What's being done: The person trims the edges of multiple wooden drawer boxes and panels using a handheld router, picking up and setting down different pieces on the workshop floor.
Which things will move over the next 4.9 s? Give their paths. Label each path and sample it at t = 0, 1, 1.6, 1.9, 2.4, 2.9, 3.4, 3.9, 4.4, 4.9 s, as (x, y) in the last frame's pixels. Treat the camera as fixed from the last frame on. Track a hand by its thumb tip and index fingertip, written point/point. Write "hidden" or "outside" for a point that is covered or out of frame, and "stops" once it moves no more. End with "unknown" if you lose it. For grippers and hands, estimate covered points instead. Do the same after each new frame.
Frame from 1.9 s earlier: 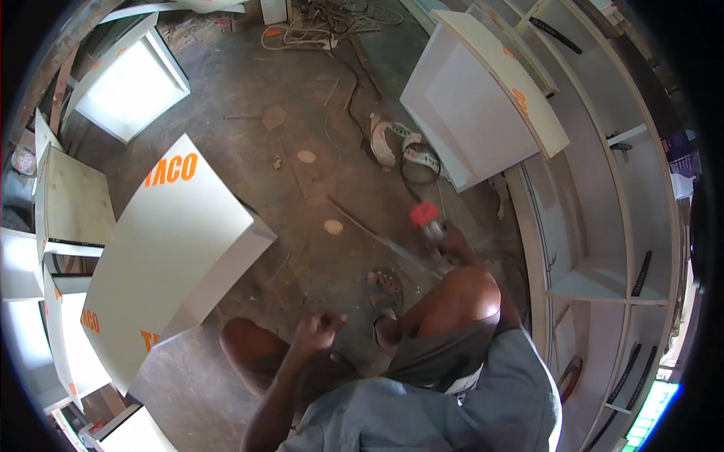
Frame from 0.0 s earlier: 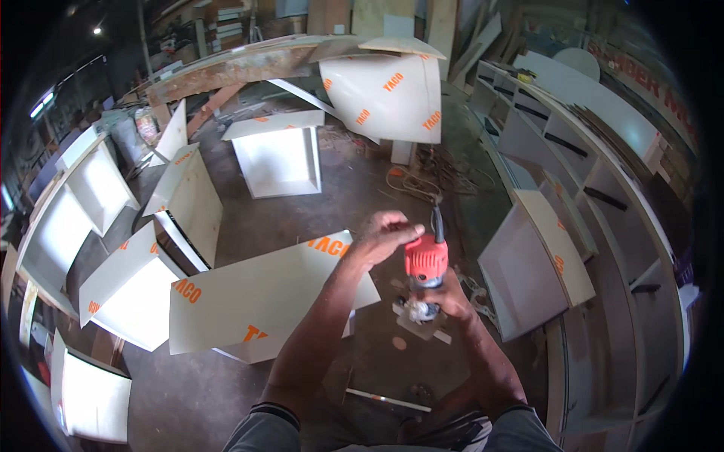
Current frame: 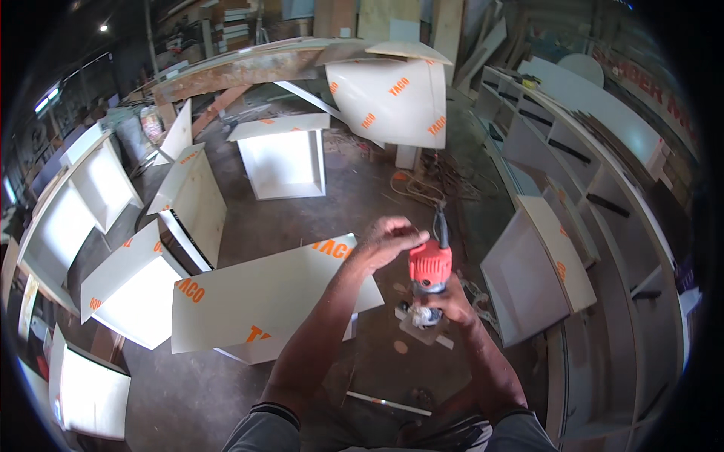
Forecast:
red handheld trim router: (430, 280) (444, 267) (414, 278) (418, 277) (410, 273) (406, 266) (403, 263) (397, 253) (391, 240) (381, 224)
left hand: (424, 236)/(415, 239) (315, 231)/(298, 244) (322, 236)/(303, 242) (322, 233)/(303, 238) (325, 234)/(305, 240) (322, 235)/(302, 233) (325, 234)/(306, 235) stops
right hand: (419, 300)/(418, 286) (426, 278)/(428, 256) (391, 291)/(401, 266) (395, 289)/(403, 266) (385, 285)/(394, 262) (384, 279)/(389, 259) (380, 274)/(388, 255) (376, 265)/(383, 247) (370, 252)/(379, 233) (362, 236)/(371, 217)

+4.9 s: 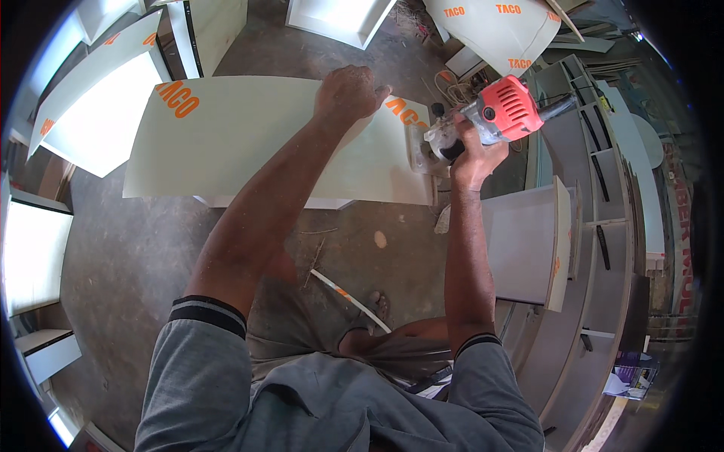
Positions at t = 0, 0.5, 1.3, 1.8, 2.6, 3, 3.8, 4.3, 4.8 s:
red handheld trim router: (485, 119) (478, 97) (470, 75) (468, 70) (533, 141) (546, 208) (562, 234) (565, 240) (537, 222)
wooden drawer box with white TACO laminate front: (283, 139) (281, 142) (280, 143) (279, 144) (282, 135) (282, 132) (338, 107) (410, 126) (373, 132)
left hand: (388, 86)/(364, 82) (389, 86)/(365, 84) (386, 87)/(365, 86) (391, 87)/(363, 85) (388, 63)/(367, 65) (293, 185)/(302, 198) (318, 112)/(311, 100) (385, 81)/(388, 80) (347, 78)/(353, 86)
right hand: (458, 117)/(475, 104) (455, 92)/(473, 87) (446, 67)/(467, 64) (446, 63)/(468, 59) (517, 135)/(527, 133) (539, 199)/(543, 189) (555, 226)/(557, 225) (559, 235)/(561, 230) (522, 222)/(525, 206)

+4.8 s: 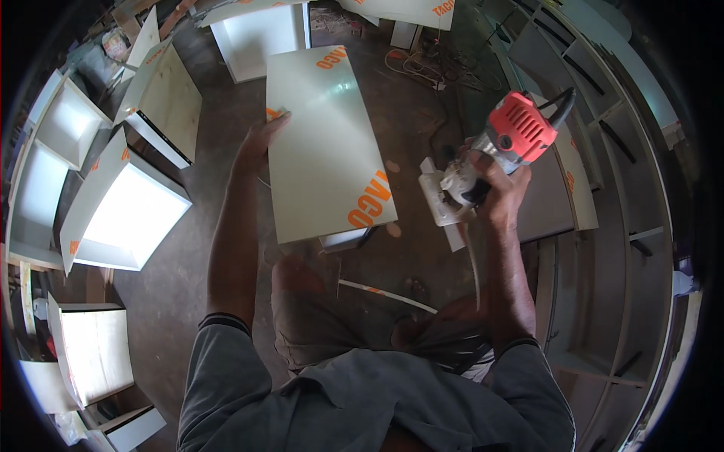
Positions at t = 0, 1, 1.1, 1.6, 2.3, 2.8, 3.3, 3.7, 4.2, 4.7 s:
red handheld trim router: (498, 149) (442, 196) (446, 195) (449, 203) (444, 189) (441, 176) (425, 128) (412, 111) (401, 90) (390, 70)
left hand: (284, 112)/(295, 115) (299, 95)/(277, 106) (299, 96)/(276, 108) (295, 97)/(278, 108) (296, 96)/(273, 106) (297, 99)/(277, 108) (300, 97)/(277, 109) (302, 98)/(278, 108) stops
right hand: (479, 156)/(481, 140) (415, 207)/(427, 173) (417, 205)/(428, 173) (417, 216)/(432, 173) (417, 199)/(422, 162) (414, 183)/(423, 150) (400, 138)/(408, 116) (387, 117)/(401, 100) (382, 95)/(394, 84) (371, 73)/(384, 60)

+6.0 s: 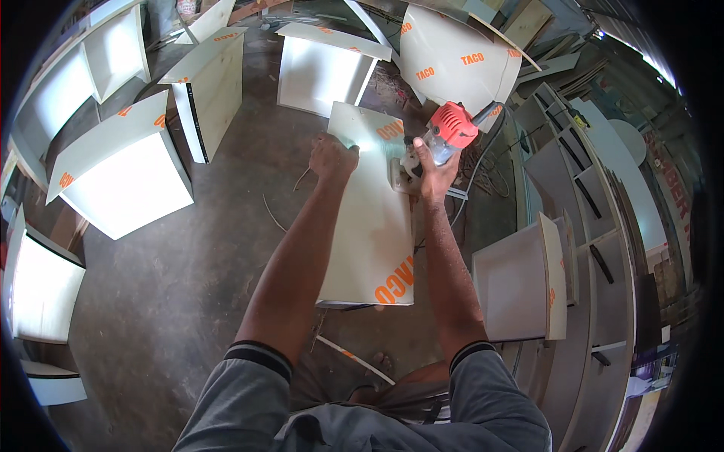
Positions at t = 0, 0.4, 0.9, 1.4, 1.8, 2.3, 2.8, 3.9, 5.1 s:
red handheld trim router: (440, 141) (443, 138) (435, 117) (433, 102) (429, 94) (426, 88) (424, 85) (541, 247) (533, 246)
wooden drawer box with white TACO laminate front: (368, 206) (369, 210) (370, 212) (371, 212) (371, 211) (371, 209) (369, 208) (363, 205) (353, 187)
left hand: (355, 143)/(325, 139) (357, 142)/(328, 143) (358, 141)/(326, 141) (358, 143)/(324, 142) (359, 144)/(325, 143) (359, 141)/(326, 146) (358, 141)/(327, 146) (350, 132)/(328, 139) (416, 163)/(381, 156)
right hand: (417, 138)/(443, 129) (420, 136)/(445, 130) (415, 113)/(439, 106) (413, 97)/(432, 96) (411, 89)/(429, 90) (409, 83)/(426, 87) (408, 78)/(424, 81) (529, 239)/(541, 239) (519, 246)/(522, 242)

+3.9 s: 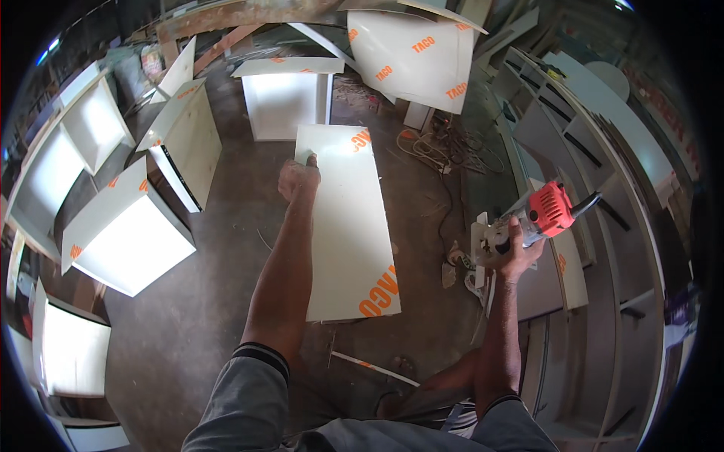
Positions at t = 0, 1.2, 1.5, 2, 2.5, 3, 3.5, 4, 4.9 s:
red handheld trim router: (529, 221) (520, 224) (520, 226) (521, 225) (521, 222) (521, 215) (521, 207) (520, 200) (517, 189)
wooden drawer box with white TACO laminate front: (345, 220) (329, 207) (343, 198) (355, 197) (355, 197) (358, 197) (363, 205) (361, 209) (359, 222)
left hand: (315, 154)/(298, 165) (385, 168)/(350, 169) (409, 167)/(374, 164) (426, 167)/(392, 161) (428, 171)/(394, 161) (432, 174)/(398, 167) (441, 186)/(405, 175) (442, 193)/(409, 168) (443, 199)/(408, 193)
right hand: (514, 217)/(528, 213) (503, 228)/(509, 222) (501, 225)/(514, 219) (499, 227)/(513, 218) (503, 221)/(512, 213) (501, 214)/(516, 206) (505, 202)/(514, 198) (505, 197)/(516, 191) (499, 186)/(515, 181)

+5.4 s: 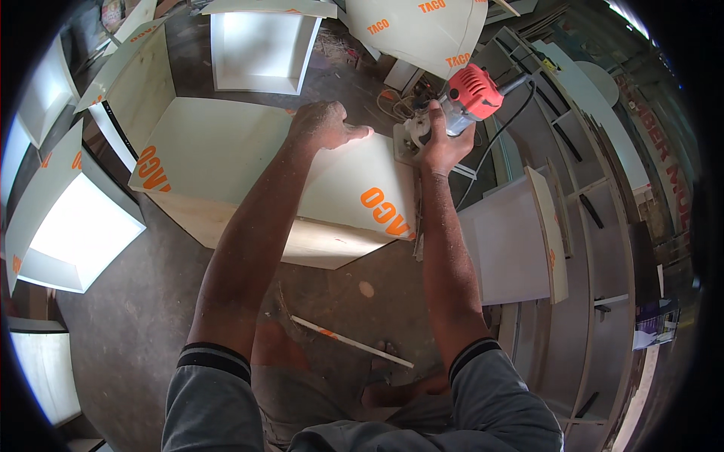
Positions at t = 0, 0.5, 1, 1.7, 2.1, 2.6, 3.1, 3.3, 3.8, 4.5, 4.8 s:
red handheld trim router: (457, 107) (450, 104) (506, 142) (531, 228) (529, 227) (515, 236) (478, 274) (460, 281) (457, 287) (454, 259) (446, 242)
wooden drawer box with white TACO laminate front: (274, 160) (277, 167) (277, 194) (300, 194) (311, 188) (291, 204) (293, 199) stops
left hand: (368, 134)/(334, 118) (365, 137)/(327, 128) (364, 171)/(328, 159) (361, 148)/(341, 120) (290, 156)/(233, 138) (251, 151)/(225, 137) (251, 151)/(233, 136) stops
right hand: (435, 101)/(454, 102) (428, 98)/(450, 98) (485, 134)/(503, 131) (520, 222)/(525, 216) (517, 218)/(521, 214) (502, 238)/(497, 216) (453, 299)/(458, 249) (429, 308)/(454, 244) (424, 313)/(436, 259) (418, 279)/(434, 226) (415, 261)/(428, 210)

